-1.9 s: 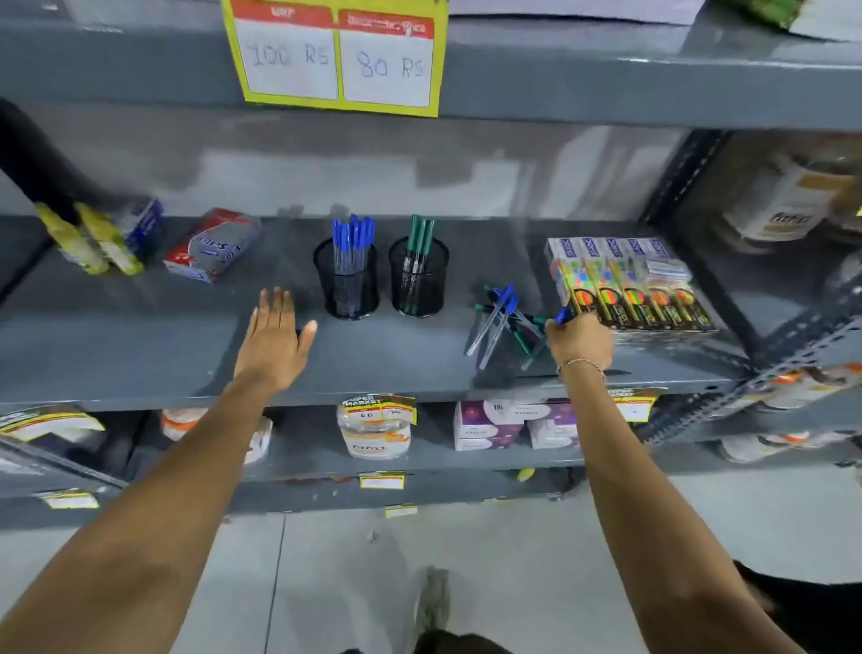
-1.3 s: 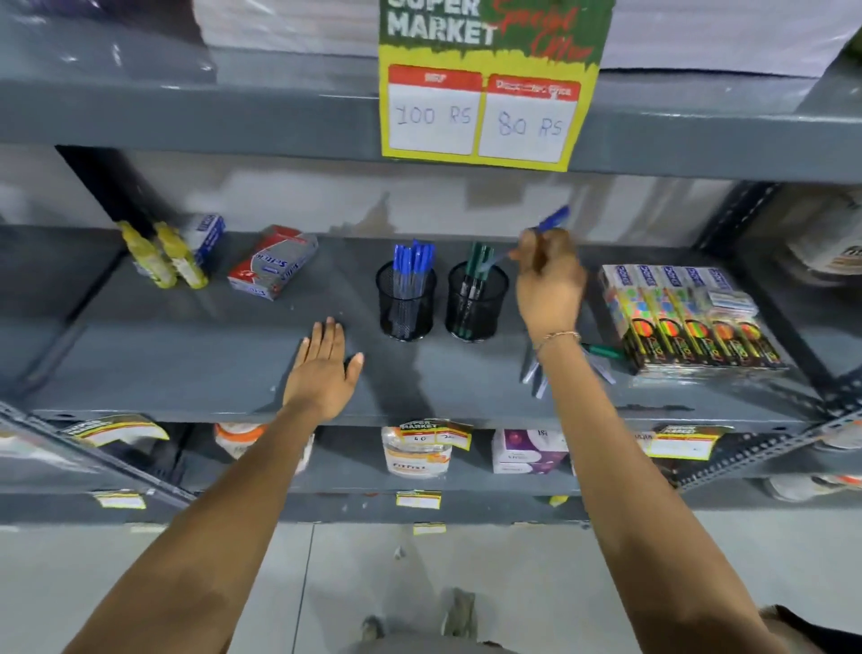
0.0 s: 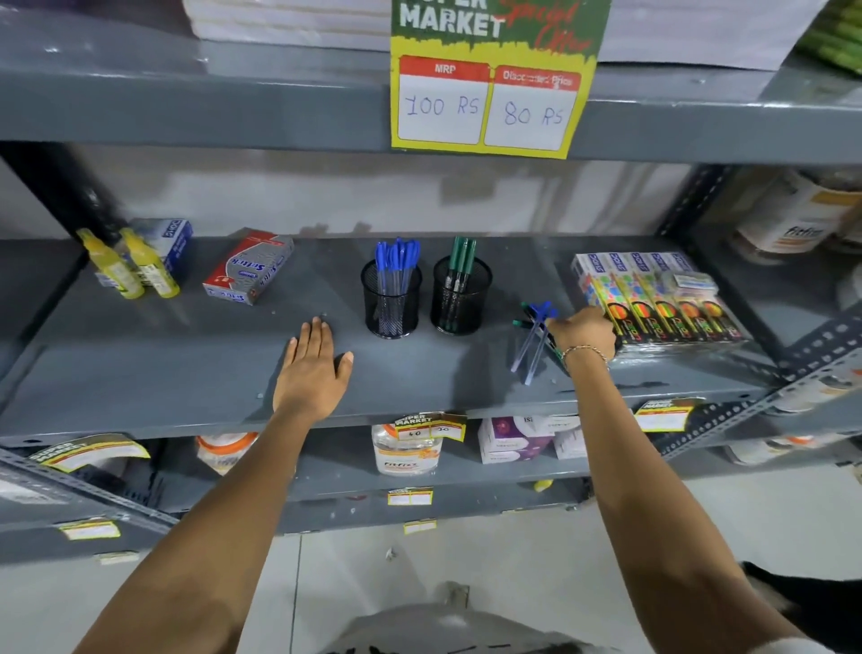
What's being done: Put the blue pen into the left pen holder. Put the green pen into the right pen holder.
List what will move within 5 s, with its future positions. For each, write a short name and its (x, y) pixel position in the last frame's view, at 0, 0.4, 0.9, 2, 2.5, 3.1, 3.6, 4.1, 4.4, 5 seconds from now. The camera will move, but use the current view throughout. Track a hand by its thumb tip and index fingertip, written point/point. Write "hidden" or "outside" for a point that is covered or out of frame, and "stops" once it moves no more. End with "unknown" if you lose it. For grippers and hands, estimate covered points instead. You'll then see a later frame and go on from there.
blue pen: (540, 347) (548, 337) (422, 247) hidden hidden hidden hidden hidden hidden hidden
blue pen: (528, 338) (528, 338) (528, 338) (524, 339) (509, 258) (388, 279) hidden hidden hidden hidden
blue pen: (578, 346) (578, 346) (578, 346) (578, 346) (578, 346) (578, 346) (578, 346) (550, 336) (558, 322) (417, 242)
right hand: (548, 320)/(566, 331) (546, 315)/(553, 331) (428, 239)/(428, 251) (523, 315)/(536, 329) (523, 232)/(525, 251) (390, 269)/(399, 283) (548, 266)/(548, 275) (552, 330)/(559, 332) (558, 320)/(559, 327) (432, 245)/(424, 241)

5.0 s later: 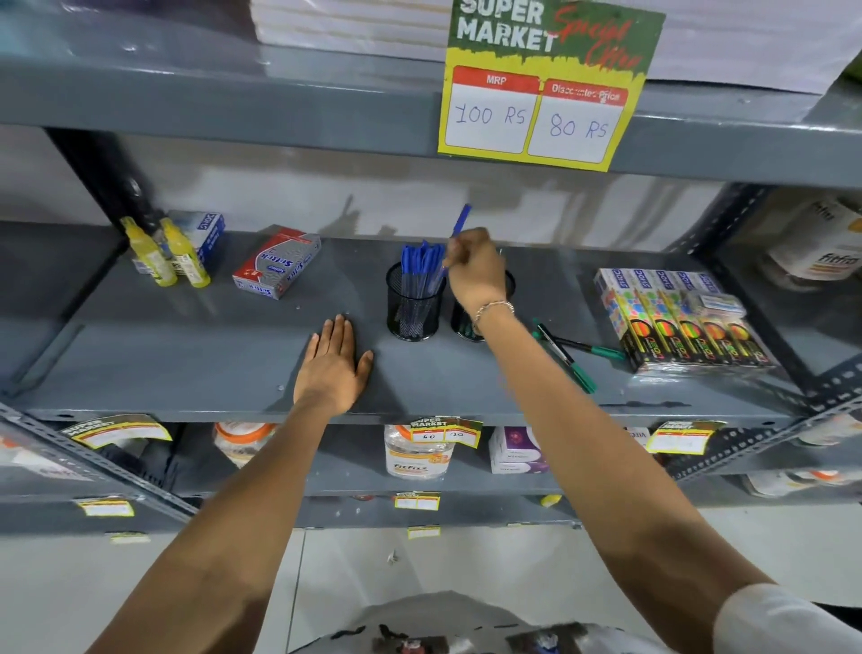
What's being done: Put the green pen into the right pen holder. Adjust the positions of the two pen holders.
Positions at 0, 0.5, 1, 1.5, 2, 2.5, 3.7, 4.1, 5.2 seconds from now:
green pen: (566, 359) (566, 359) (567, 360) (582, 318) (502, 281) (498, 281) hidden hidden hidden
green pen: (579, 345) (579, 345) (579, 345) (579, 345) (579, 345) (579, 345) (568, 239) (501, 271) hidden
right hand: (460, 251)/(452, 246) (461, 252)/(461, 259) (576, 363)/(594, 380) (585, 307)/(596, 310) (505, 260)/(513, 275) (502, 261)/(505, 282) (569, 239)/(569, 257) (507, 273)/(513, 291) (476, 270)/(467, 270)

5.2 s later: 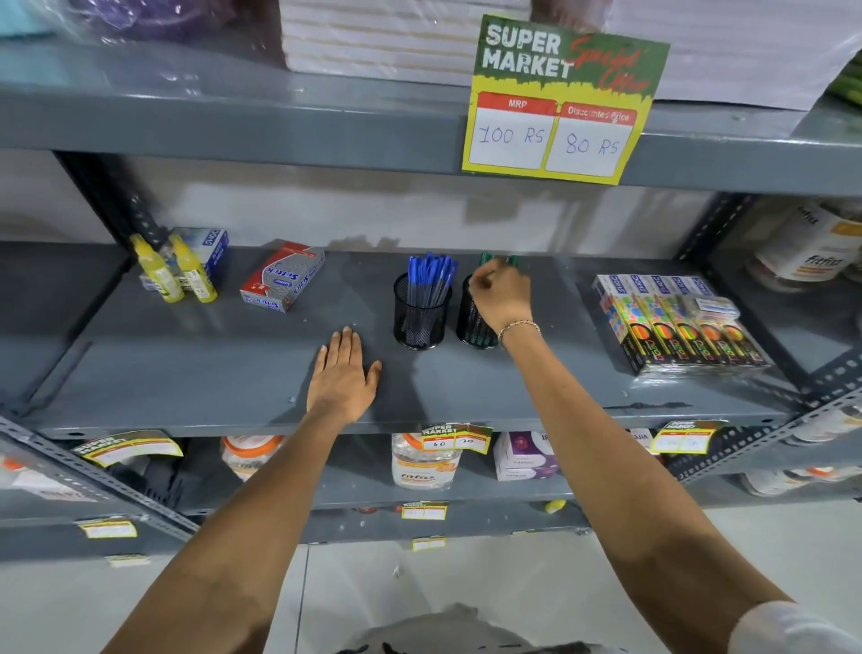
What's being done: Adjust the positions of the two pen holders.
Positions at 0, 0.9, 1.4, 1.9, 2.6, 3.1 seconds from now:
black mesh holder with blue pens: (420, 313) (422, 315) (422, 315) (422, 313) (425, 337) (426, 368)
black mesh holder with green pens: (481, 316) (481, 316) (481, 316) (488, 311) (490, 338) (503, 370)
left hand: (374, 360)/(350, 331) (420, 285)/(420, 264) (423, 290)/(392, 246) (438, 336)/(400, 288) (433, 363)/(404, 335) (435, 399)/(408, 364)
right hand: (482, 280)/(473, 280) (438, 269)/(429, 261) (433, 275)/(435, 266) (492, 307)/(515, 297) (471, 362)/(496, 337) (481, 398)/(508, 361)

